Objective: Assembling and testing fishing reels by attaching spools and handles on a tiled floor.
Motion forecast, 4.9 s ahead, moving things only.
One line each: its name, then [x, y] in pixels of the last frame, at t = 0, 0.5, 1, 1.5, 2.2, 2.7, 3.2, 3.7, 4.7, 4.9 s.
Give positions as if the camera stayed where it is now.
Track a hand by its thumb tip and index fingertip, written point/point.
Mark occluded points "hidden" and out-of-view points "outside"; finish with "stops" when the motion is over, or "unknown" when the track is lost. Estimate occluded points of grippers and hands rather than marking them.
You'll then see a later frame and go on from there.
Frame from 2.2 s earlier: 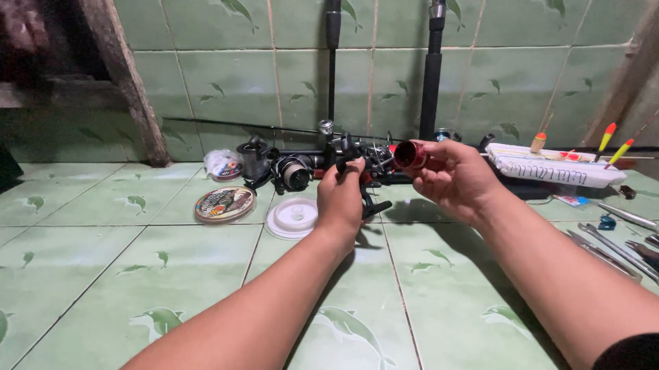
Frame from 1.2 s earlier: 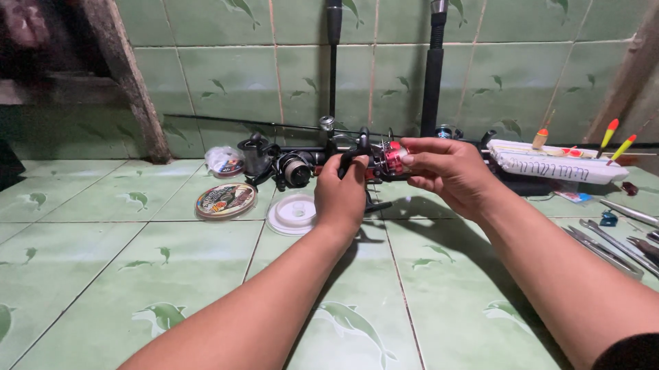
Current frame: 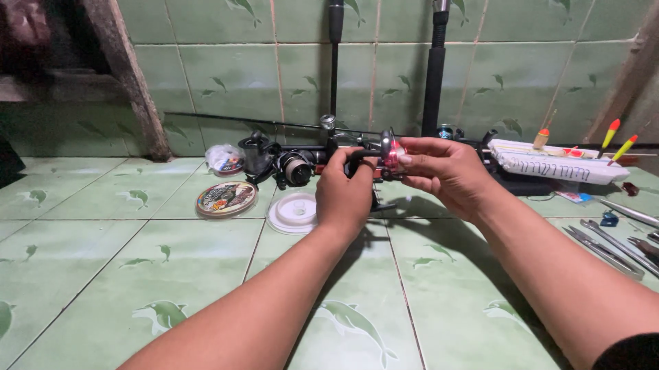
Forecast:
black spinning reel body: [361, 162] [360, 163] [352, 158] [351, 158] [348, 152] [350, 153] [350, 152] [351, 154] [355, 159] [355, 160]
red metal spool: [392, 155] [384, 162] [381, 158] [381, 157] [379, 151] [378, 154] [378, 154] [379, 155] [379, 161] [379, 163]
small black drag knob: hidden hidden hidden hidden [439, 183] [420, 174] [395, 149] [395, 151] [395, 160] [395, 162]
left hand: [373, 158]/[366, 154] [363, 156]/[363, 161] [354, 154]/[357, 167] [355, 154]/[357, 164] [348, 149]/[353, 160] [353, 150]/[356, 164] [356, 150]/[356, 163] [357, 153]/[357, 160] stops
right hand: [402, 159]/[404, 142] [396, 156]/[394, 153] [407, 140]/[393, 144] [406, 139]/[390, 149] [450, 172]/[448, 167] [424, 172]/[423, 161] [403, 159]/[402, 141] [400, 163]/[401, 139] [400, 166]/[402, 152] [400, 172]/[403, 158]

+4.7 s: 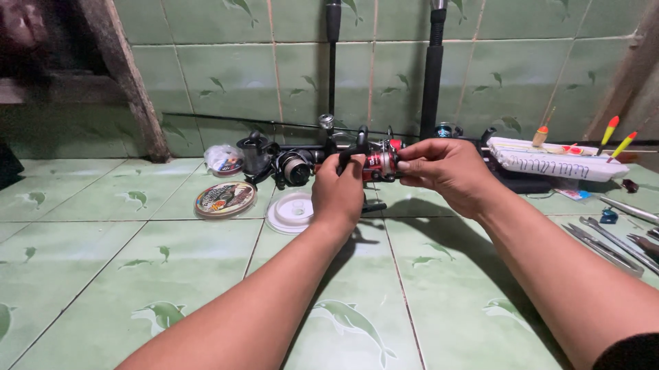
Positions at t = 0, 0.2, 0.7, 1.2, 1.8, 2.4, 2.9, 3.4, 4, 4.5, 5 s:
red metal spool: [380, 162] [379, 164] [378, 162] [374, 162] [370, 162] [375, 157] [371, 155] [378, 156] [374, 157] [367, 157] [378, 161]
small black drag knob: [395, 161] [396, 163] [393, 161] [389, 161] [385, 161] [390, 159] [386, 157] [392, 160] [388, 158] [381, 156] [394, 162]
left hand: [358, 154]/[360, 163] [361, 155]/[361, 163] [360, 152]/[359, 160] [356, 153]/[355, 158] [350, 150]/[352, 160] [357, 148]/[354, 146] [352, 146]/[349, 145] [358, 145]/[352, 143] [355, 147]/[350, 146] [347, 148]/[343, 149] [358, 152]/[359, 153]
right hand: [401, 167]/[403, 153] [401, 173]/[404, 159] [400, 171]/[401, 154] [406, 170]/[395, 156] [397, 168]/[389, 159] [395, 158]/[395, 152] [387, 162]/[388, 151] [395, 148]/[395, 169] [394, 153]/[393, 171] [386, 161]/[384, 153] [396, 152]/[396, 169]

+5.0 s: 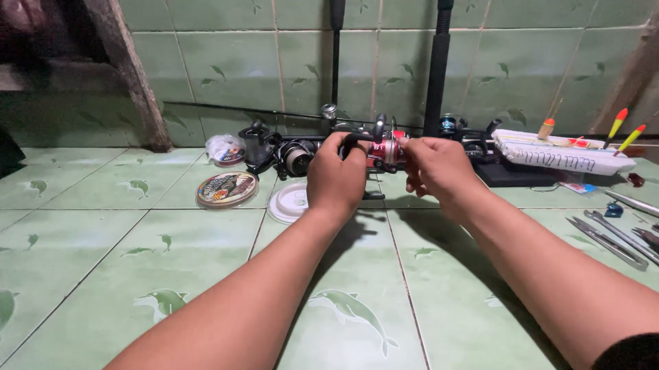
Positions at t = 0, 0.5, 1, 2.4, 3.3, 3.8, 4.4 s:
right hand: [402, 140]/[402, 159] [403, 139]/[404, 166] [396, 149]/[391, 148] [402, 153]/[390, 147] [400, 153]/[392, 154] [400, 146]/[399, 170] [395, 145]/[392, 160]

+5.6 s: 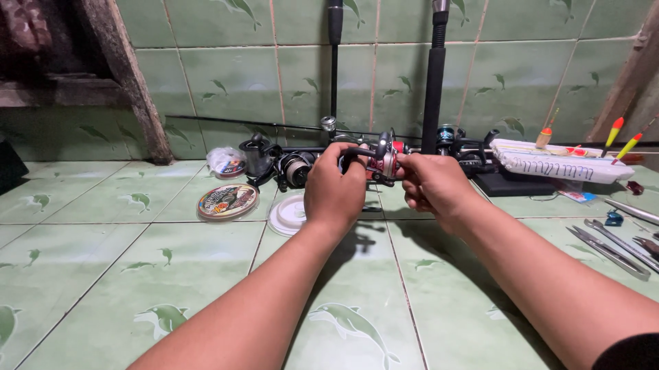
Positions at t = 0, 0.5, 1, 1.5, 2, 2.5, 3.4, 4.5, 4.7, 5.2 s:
red metal spool: [383, 161] [373, 160] [374, 159] [381, 160] [369, 159] [375, 158] [380, 157] [387, 162] [382, 159] [374, 161]
small black drag knob: [397, 163] [389, 160] [389, 159] [395, 162] [385, 158] [389, 159] [393, 160] [400, 165] [395, 163] [389, 164]
left hand: [364, 150]/[359, 152] [353, 151]/[353, 154] [353, 149]/[353, 153] [361, 148]/[356, 149] [350, 146]/[351, 155] [356, 146]/[352, 150] [361, 149]/[361, 152] [370, 146]/[364, 146] [364, 148]/[364, 150] [358, 147]/[359, 153]
right hand: [403, 158]/[401, 175] [396, 154]/[393, 173] [399, 156]/[394, 152] [401, 154]/[397, 177] [392, 161]/[386, 150] [396, 155]/[391, 169] [389, 164]/[391, 150] [402, 151]/[400, 178] [395, 152]/[395, 164] [386, 169]/[390, 152]

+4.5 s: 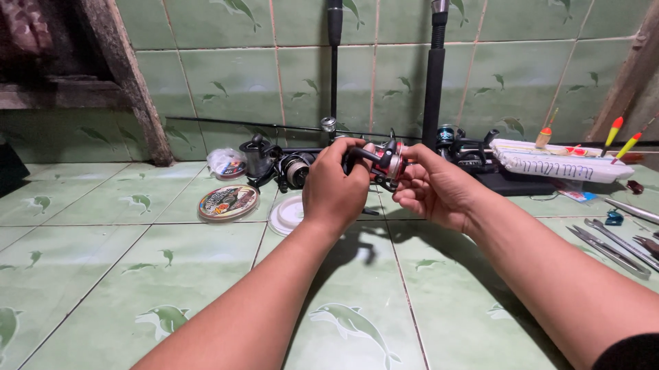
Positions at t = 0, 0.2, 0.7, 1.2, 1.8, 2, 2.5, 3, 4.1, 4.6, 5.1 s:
black spinning reel body: [361, 162] [357, 161] [352, 161] [362, 163] [347, 160] [346, 159] [351, 157] [352, 157] [359, 161] [353, 160] [345, 161]
red metal spool: [387, 163] [382, 161] [375, 163] [387, 163] [371, 161] [371, 160] [378, 158] [378, 158] [385, 161] [374, 168] [371, 161]
small black drag knob: [401, 166] [395, 165] [389, 165] [402, 167] [388, 161] [386, 160] [392, 160] [392, 161] hidden hidden [384, 161]
left hand: [371, 148]/[365, 147] [364, 149]/[365, 151] [359, 149]/[360, 155] [374, 151]/[367, 147] [351, 147]/[355, 152] [353, 146]/[353, 152] [361, 145]/[356, 146] [360, 145]/[360, 149] [375, 152]/[365, 140] [361, 154]/[359, 149] [336, 158]/[348, 160]
right hand: [402, 153]/[400, 180] [396, 153]/[395, 165] [387, 171]/[390, 154] [406, 157]/[400, 180] [392, 159]/[394, 146] [391, 164]/[394, 157] [398, 156]/[397, 157] [388, 157]/[389, 155] [402, 157]/[397, 181] [382, 173]/[388, 154] [380, 187]/[380, 147]

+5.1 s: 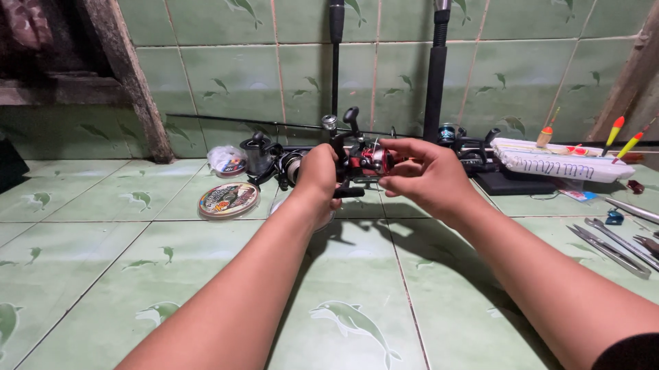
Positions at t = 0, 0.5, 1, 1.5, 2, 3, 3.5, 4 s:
black spinning reel body: [346, 159] [351, 155] [365, 152] [349, 160] [391, 154] [393, 160] [399, 159] [394, 155]
red metal spool: [372, 159] [377, 157] [382, 150] [359, 135] [399, 129] [399, 136] [405, 131] [401, 122]
small black drag knob: [385, 159] [392, 158] [378, 139] [365, 122] [402, 113] [399, 122] [407, 116] [402, 106]
left hand: [337, 156]/[349, 158] [334, 148]/[355, 132] [357, 127]/[358, 122] [326, 141]/[347, 156] [355, 150]/[336, 124] [367, 150]/[355, 136] [372, 195]/[379, 190] [363, 172]/[361, 152]
right hand: [381, 185]/[381, 144] [390, 157]/[392, 154] [404, 140]/[397, 156] [381, 154]/[385, 152] [402, 149]/[427, 167] [407, 155]/[437, 165] [415, 151]/[446, 163] [413, 155]/[443, 167]

